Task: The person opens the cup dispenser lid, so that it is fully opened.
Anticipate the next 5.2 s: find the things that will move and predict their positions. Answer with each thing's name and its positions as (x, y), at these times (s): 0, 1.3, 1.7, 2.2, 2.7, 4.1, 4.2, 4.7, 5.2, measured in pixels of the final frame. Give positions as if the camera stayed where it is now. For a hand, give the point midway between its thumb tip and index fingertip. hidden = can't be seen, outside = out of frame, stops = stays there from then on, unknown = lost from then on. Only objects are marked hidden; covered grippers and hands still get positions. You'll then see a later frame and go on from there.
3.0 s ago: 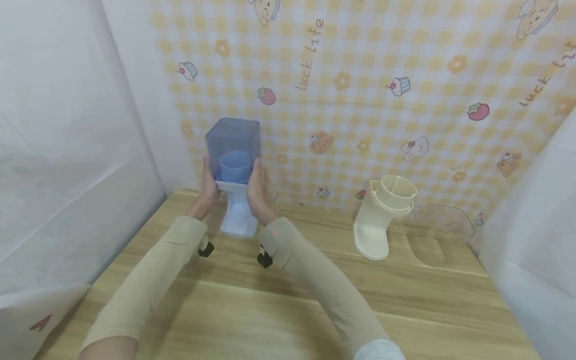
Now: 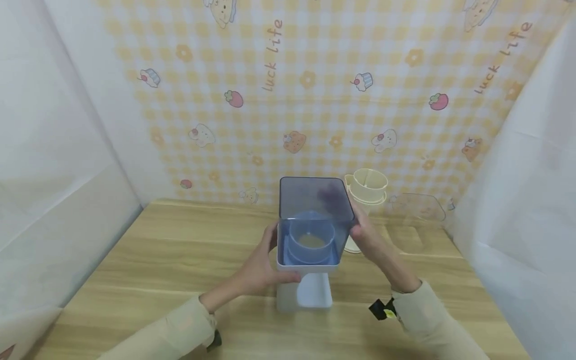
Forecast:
right hand: (339, 203) (324, 208) (325, 208) (322, 217) (325, 212) stops

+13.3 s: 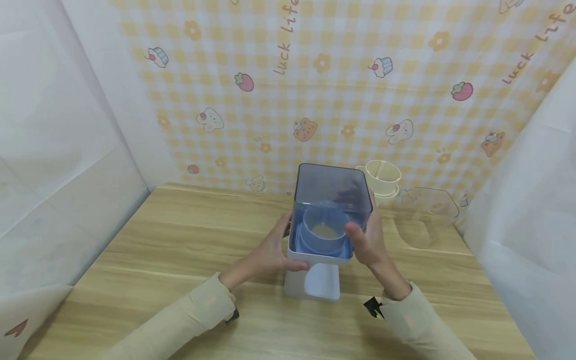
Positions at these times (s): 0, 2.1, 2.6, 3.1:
translucent blue-gray dispenser lid: (329, 207) (338, 200) (357, 192) (365, 181)
light blue cup dispenser base: (318, 255) (319, 254) (319, 254) (303, 258)
left hand: (304, 238) (303, 236) (303, 238) (285, 242)
right hand: (347, 202) (359, 198) (382, 189) (386, 180)

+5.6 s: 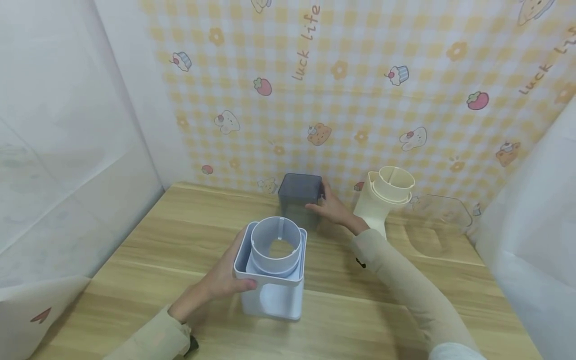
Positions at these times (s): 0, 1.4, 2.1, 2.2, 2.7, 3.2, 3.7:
light blue cup dispenser base: (273, 272) (276, 270) (272, 264) (272, 263) (266, 253) (248, 225) (234, 195)
left hand: (253, 254) (215, 269) (232, 273) (230, 263) (220, 228) (211, 189) (199, 159)
right hand: (311, 190) (303, 200) (277, 213) (278, 213) (278, 207) (264, 182) (249, 157)

